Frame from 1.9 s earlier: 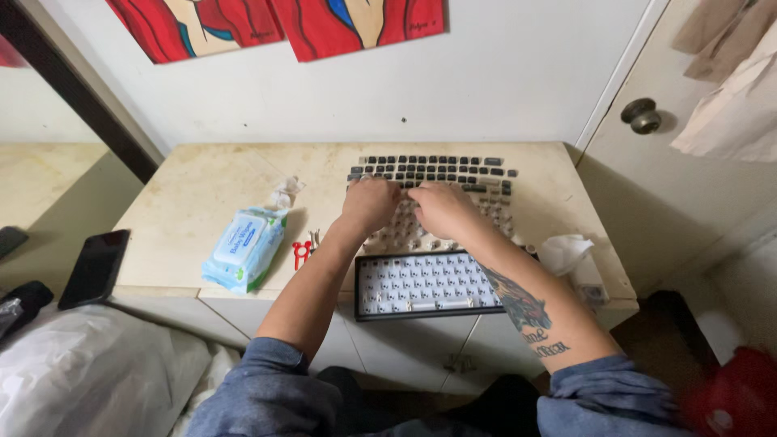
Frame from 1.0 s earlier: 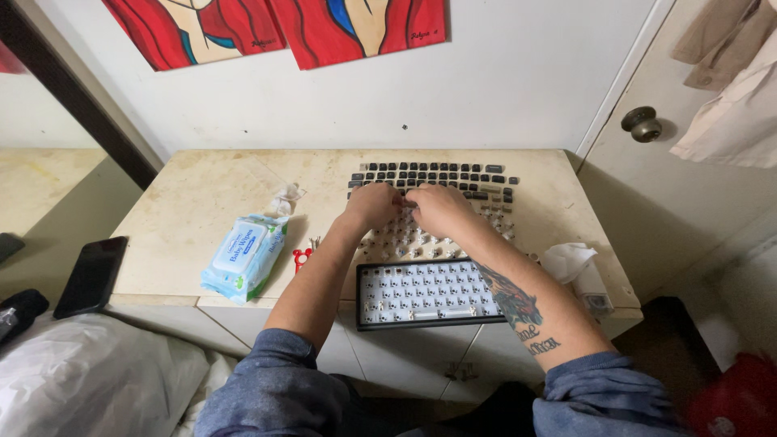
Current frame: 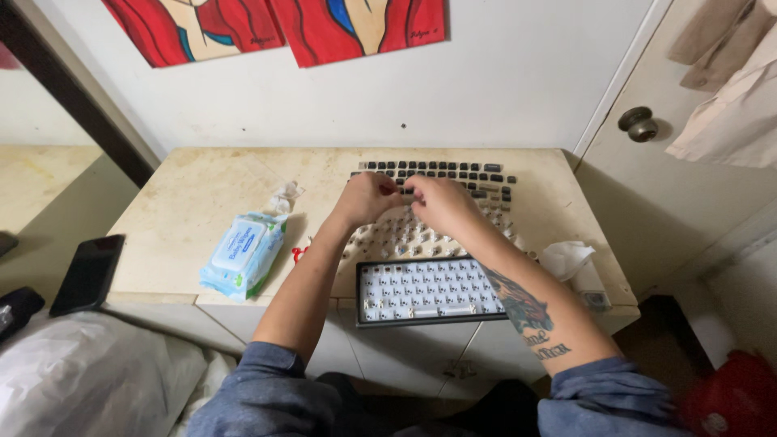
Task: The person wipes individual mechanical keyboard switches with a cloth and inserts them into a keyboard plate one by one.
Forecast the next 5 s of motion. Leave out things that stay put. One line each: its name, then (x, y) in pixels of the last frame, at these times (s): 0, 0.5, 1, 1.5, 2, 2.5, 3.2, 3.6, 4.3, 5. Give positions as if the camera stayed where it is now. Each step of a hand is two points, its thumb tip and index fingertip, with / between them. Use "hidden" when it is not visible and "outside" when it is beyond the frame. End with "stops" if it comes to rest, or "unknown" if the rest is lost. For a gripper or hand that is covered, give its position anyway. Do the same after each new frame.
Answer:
white keyboard switch with dark stem: (402, 191) (409, 246) (415, 263) (415, 263) (422, 273) (426, 283) (428, 288) (423, 289) stops
white cleaning wipe: (565, 257) (565, 257) (565, 257) (565, 257) (565, 257) (549, 255) (454, 289) (427, 287) (424, 294) (431, 305)
left hand: (406, 200)/(394, 193) (406, 251)/(405, 247) (411, 285)/(403, 256) (412, 287)/(408, 259) (417, 281)/(415, 268) (423, 292)/(420, 281) (425, 297)/(423, 286) (418, 300)/(417, 281) stops
right hand: (416, 206)/(408, 193) (414, 256)/(408, 242) (420, 267)/(420, 258) (421, 269)/(419, 261) (430, 279)/(428, 270) (549, 275)/(540, 246) (473, 287)/(472, 279) (431, 292)/(435, 279) (434, 293)/(434, 286) (431, 298)/(429, 290)

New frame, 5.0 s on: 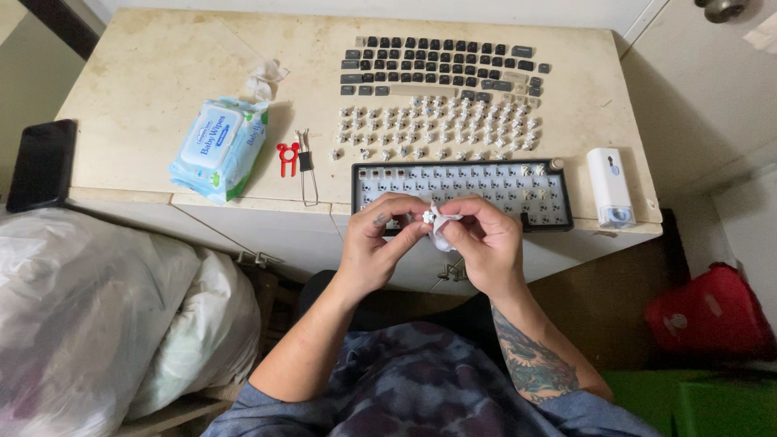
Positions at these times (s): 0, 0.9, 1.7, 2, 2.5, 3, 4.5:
white keyboard switch with dark stem: (430, 216) (436, 217) (431, 219) (432, 215) (431, 215) (431, 221) (502, 201)
white cleaning wipe: (442, 231) (437, 230) (431, 232) (432, 230) (429, 213) (431, 210) (576, 179)
left hand: (427, 228)/(426, 210) (428, 230)/(430, 207) (423, 228)/(430, 209) (424, 228)/(427, 208) (429, 228)/(429, 208) (429, 231)/(429, 212) (500, 212)/(502, 192)
right hand: (444, 224)/(442, 214) (447, 220)/(448, 210) (441, 222)/(442, 211) (442, 222)/(443, 212) (443, 220)/(445, 211) (443, 219)/(444, 212) (516, 200)/(518, 190)

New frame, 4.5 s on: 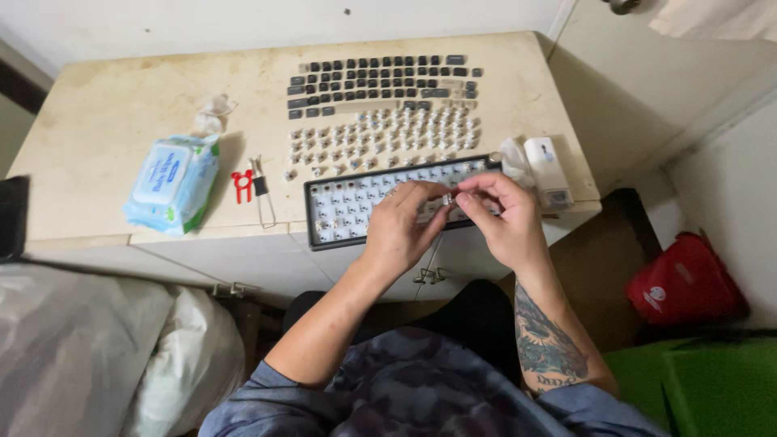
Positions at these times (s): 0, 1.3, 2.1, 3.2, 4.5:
white keyboard switch with dark stem: (447, 199) (370, 187) stops
left hand: (446, 210)/(444, 190) (380, 256)/(330, 183) (380, 257)/(329, 178) (366, 259)/(313, 176) (366, 260)/(315, 178)
right hand: (461, 197)/(462, 187) (367, 192)/(366, 185) stops

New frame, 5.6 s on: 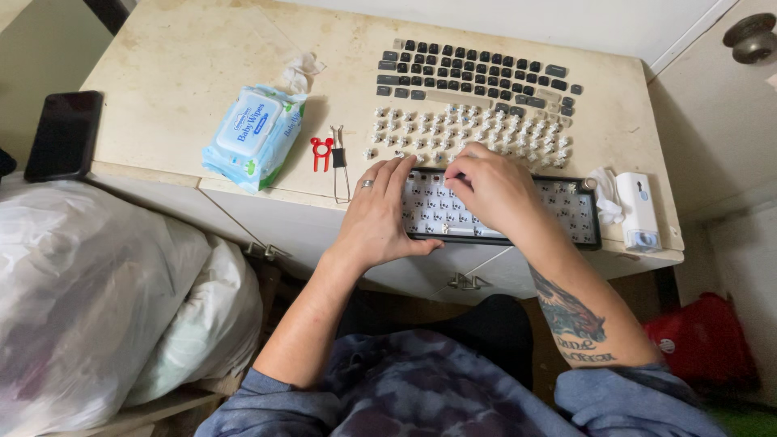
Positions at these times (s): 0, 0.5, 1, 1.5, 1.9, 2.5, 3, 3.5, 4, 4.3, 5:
white cleaning wipe: (606, 195) (606, 195) (606, 195) (606, 195) (606, 195) (606, 195) (606, 195) (606, 195) (606, 195) (604, 188) (505, 198)
white keyboard switch with blue stem: hidden hidden hidden hidden hidden hidden hidden (478, 97) (508, 184) (505, 196) (498, 195)
left hand: (437, 248)/(409, 156) (438, 249)/(409, 157) (445, 249)/(416, 163) (453, 250)/(419, 173) (458, 249)/(423, 169) (442, 106)/(446, 100) (442, 108)/(440, 106) (483, 99)/(481, 94) (497, 196)/(505, 183) (495, 204)/(500, 193) (493, 206)/(496, 190)
right hand: (450, 185)/(453, 181) (452, 183)/(455, 179) (457, 183)/(452, 178) (450, 191)/(439, 176) (446, 189)/(439, 180) (489, 145)/(496, 114) (476, 130)/(479, 102) (481, 126)/(487, 97) (516, 193)/(523, 178) (605, 210)/(605, 189) (516, 211)/(520, 193)

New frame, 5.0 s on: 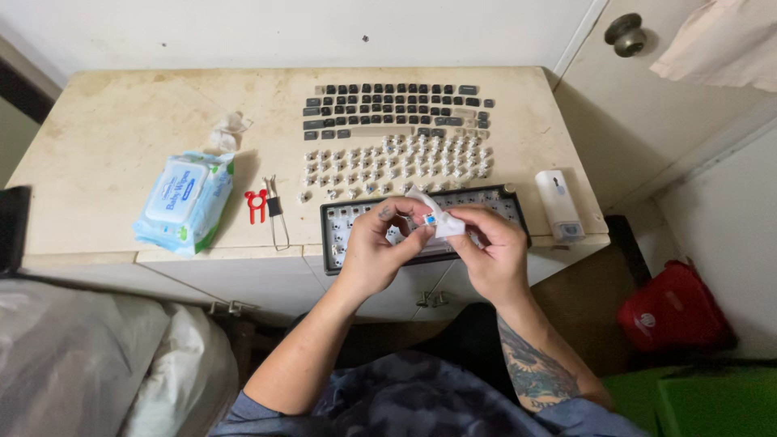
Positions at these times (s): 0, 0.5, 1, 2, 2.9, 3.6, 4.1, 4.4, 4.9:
white cleaning wipe: (442, 220) (444, 233) (441, 229) (444, 234) (454, 228) (535, 196) stops
white keyboard switch with blue stem: (430, 220) (432, 233) (439, 223) (431, 236) (427, 228) (474, 218) (420, 209) (405, 202) (405, 203)
left hand: (428, 231)/(427, 215) (430, 247)/(426, 226) (435, 243)/(432, 226) (428, 249)/(428, 227) (425, 239)/(435, 212) (468, 230)/(472, 211) (416, 241)/(403, 202) (400, 266)/(365, 190) (401, 277)/(365, 192)
right hand: (452, 231)/(452, 213) (447, 237)/(450, 227) (448, 235)/(447, 222) (446, 237)/(447, 227) (461, 227)/(462, 213) (497, 225)/(499, 206) (425, 216)/(426, 202) (409, 206)/(405, 193) (408, 211)/(404, 197)

